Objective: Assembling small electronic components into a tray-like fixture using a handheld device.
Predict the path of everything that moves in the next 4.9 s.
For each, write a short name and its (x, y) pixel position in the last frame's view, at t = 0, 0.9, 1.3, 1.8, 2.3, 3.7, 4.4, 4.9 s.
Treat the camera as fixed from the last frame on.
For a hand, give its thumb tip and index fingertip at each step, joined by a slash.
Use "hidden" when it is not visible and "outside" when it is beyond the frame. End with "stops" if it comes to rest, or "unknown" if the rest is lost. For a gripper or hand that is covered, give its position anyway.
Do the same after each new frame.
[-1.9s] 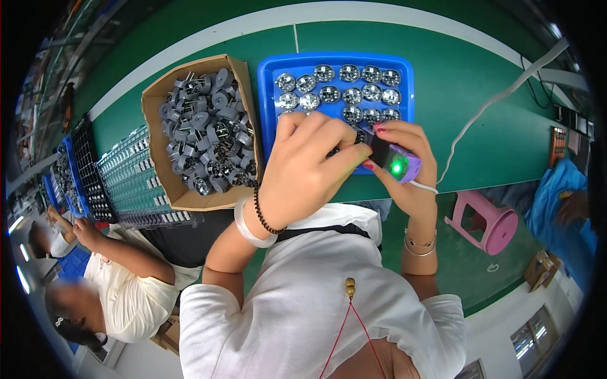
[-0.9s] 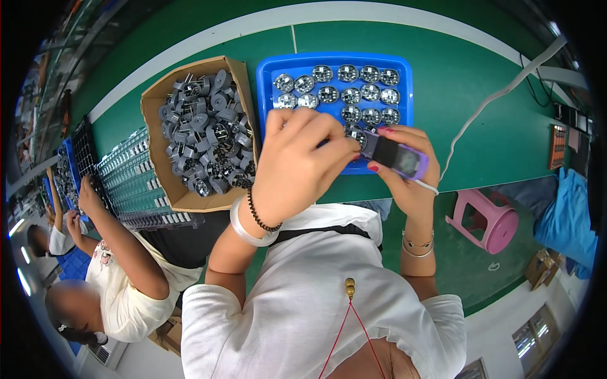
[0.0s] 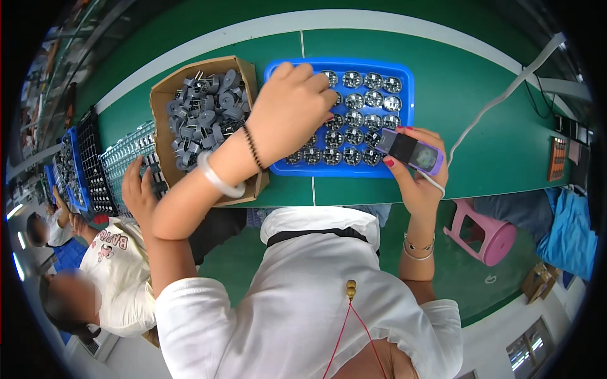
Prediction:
purple handheld tester: (410, 152) (416, 138) (409, 137) (399, 136) (401, 142) (390, 128) (406, 128) (390, 129)
round circuit component: (328, 79) (328, 79) (328, 79) (364, 115) (365, 121) hidden (330, 84) (330, 84)
round circuit component: hidden hidden hidden hidden hidden (350, 107) (308, 79) (305, 78)
left hand: (324, 115)/(326, 105) (328, 114)/(328, 110) (333, 102)/(327, 95) (349, 127)/(355, 120) (349, 139)/(361, 130) (335, 121)/(339, 115) (307, 88)/(304, 83) (287, 91)/(289, 87)
right hand: (383, 161)/(406, 131) (386, 145)/(413, 118) (381, 145)/(408, 117) (370, 141)/(392, 110) (371, 146)/(393, 115) (360, 135)/(381, 101) (378, 134)/(407, 105) (361, 137)/(385, 105)

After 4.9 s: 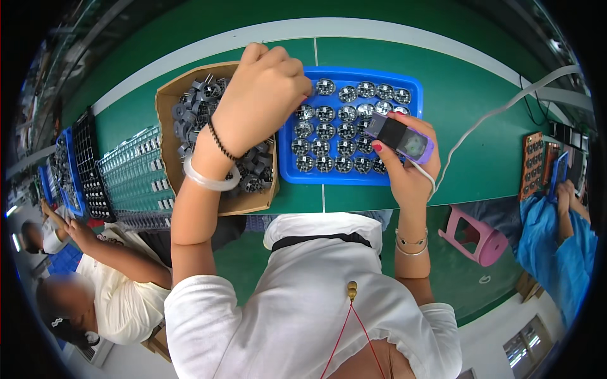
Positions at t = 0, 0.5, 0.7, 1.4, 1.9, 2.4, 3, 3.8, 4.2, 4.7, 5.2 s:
purple handheld tester: (400, 138) (389, 145) (390, 142) (428, 159) (415, 175) (474, 156) (419, 165) (406, 166) (430, 147) (428, 150) (388, 147)
round circuit component: (304, 90) (354, 131) (346, 126) (366, 117) (372, 131) (367, 141) (369, 146) (370, 143) (307, 88) stops
round circuit component: (303, 112) (303, 112) (303, 112) (303, 112) (303, 112) (303, 112) (303, 112) (303, 112) (303, 112) (320, 116) (336, 121)
left hand: (300, 98)/(302, 94) (346, 144)/(357, 126) (340, 139)/(351, 122) (346, 130)/(348, 123) (356, 144)/(357, 136) (364, 153)/(365, 145) (370, 170)/(380, 159) (370, 163)/(377, 152) (313, 98)/(310, 96) (303, 108)/(304, 90) (317, 130)/(314, 126)
right hand: (372, 145)/(396, 115) (357, 153)/(381, 119) (360, 152)/(385, 118) (399, 145)/(422, 136) (384, 140)/(403, 143) (450, 134)/(465, 139) (409, 183)/(416, 139) (370, 172)/(404, 133) (411, 147)/(435, 130) (406, 154)/(431, 134) (356, 158)/(384, 127)

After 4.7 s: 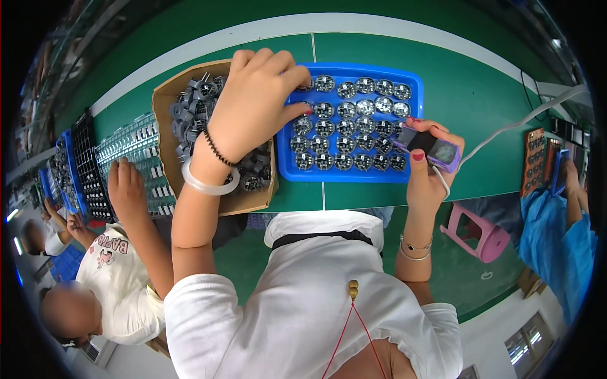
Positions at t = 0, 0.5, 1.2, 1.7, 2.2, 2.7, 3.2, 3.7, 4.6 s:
purple handheld tester: (430, 147) (388, 144) (415, 135) (416, 155) (397, 162) (471, 158) (407, 161) (394, 156) (423, 145)
round circuit component: (318, 112) (335, 117) (299, 104) hidden hidden hidden (298, 103) stops
round circuit component: (323, 110) (323, 110) (323, 110) (324, 108) (357, 133) (364, 144) (376, 154) (367, 147) (324, 99)
left hand: (301, 104)/(303, 86) (315, 127)/(313, 123) (292, 109)/(294, 109) (315, 118)/(314, 113) (339, 140)/(340, 136) (351, 155)/(345, 152) (363, 165)/(368, 159) (357, 158)/(360, 154) (326, 134)/(322, 120)
right hand: (407, 151)/(432, 130) (356, 155)/(384, 123) (384, 143)/(415, 115) (385, 145)/(399, 137) (369, 145)/(382, 144) (445, 140)/(457, 142) (368, 173)/(395, 143) (369, 164)/(389, 119) (401, 149)/(419, 124)

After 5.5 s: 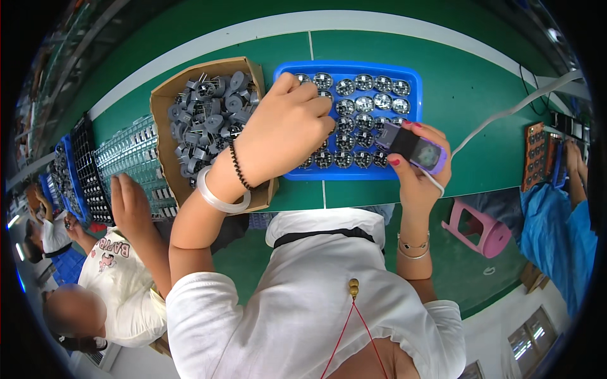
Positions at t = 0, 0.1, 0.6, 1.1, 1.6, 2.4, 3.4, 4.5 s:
purple handheld tester: (413, 148) (412, 148) (396, 156) (370, 162) (376, 157) (399, 149) hidden (379, 169)
round circuit component: hidden hidden (300, 125) (339, 149) (335, 140) hidden hidden (300, 118)
round circuit component: (318, 143) (318, 143) (318, 143) (318, 143) (318, 143) (318, 143) (350, 154) (323, 132)
round circuit component: hidden hidden (300, 144) hidden hidden hidden hidden (318, 142)
left hand: (319, 133)/(318, 132) (313, 129)/(313, 129) (292, 135)/(291, 130) (324, 157)/(325, 149) (318, 147)/(320, 142) (291, 134)/(291, 131) (333, 162)/(335, 156) (302, 156)/(303, 149)
right hand: (378, 159)/(409, 129) (382, 159)/(412, 129) (362, 168)/(390, 135) (338, 175)/(359, 137) (342, 171)/(368, 137) (369, 156)/(400, 128) unknown

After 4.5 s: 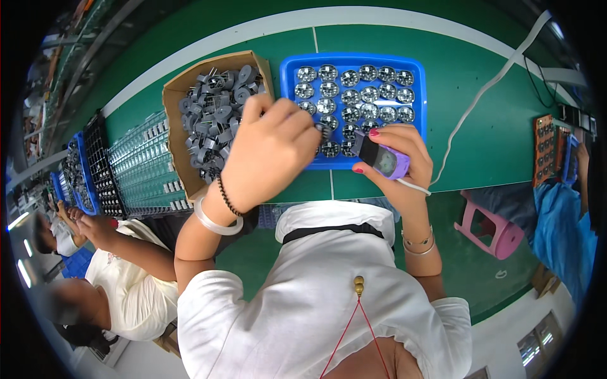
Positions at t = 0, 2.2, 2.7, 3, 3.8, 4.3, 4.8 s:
purple handheld tester: (381, 157) (398, 160) (382, 171) (434, 159) (409, 157) (389, 142) (381, 136)
blue plastic tray of components: (353, 111) (353, 111) (353, 111) (353, 111) (343, 98) (321, 32) outside
round circuit component: (330, 149) (327, 150) (352, 159) (327, 150) hidden hidden hidden
left hand: (305, 146)/(306, 138) (323, 160)/(320, 156) (338, 174)/(343, 164) (320, 163)/(321, 160) (329, 146)/(348, 149) (312, 63)/(340, 67) (296, 4)/(326, 5)
right hand: (352, 170)/(373, 137) (368, 171)/(398, 140) (358, 182)/(377, 150) (420, 160)/(431, 145) (393, 157)/(407, 132) (371, 142)/(386, 114) (366, 140)/(377, 112)

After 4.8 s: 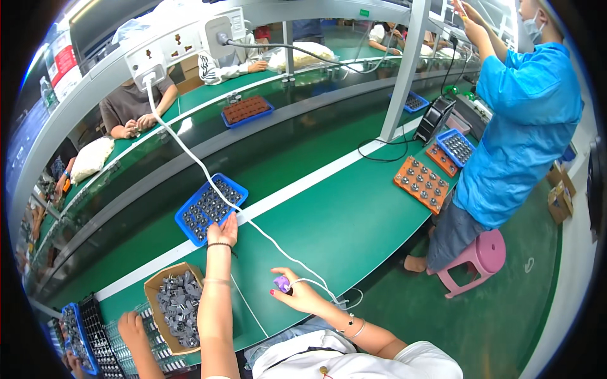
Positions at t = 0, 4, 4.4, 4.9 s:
purple handheld tester: (283, 284) (257, 222) stops
blue plastic tray of components: (211, 208) (157, 231) stops

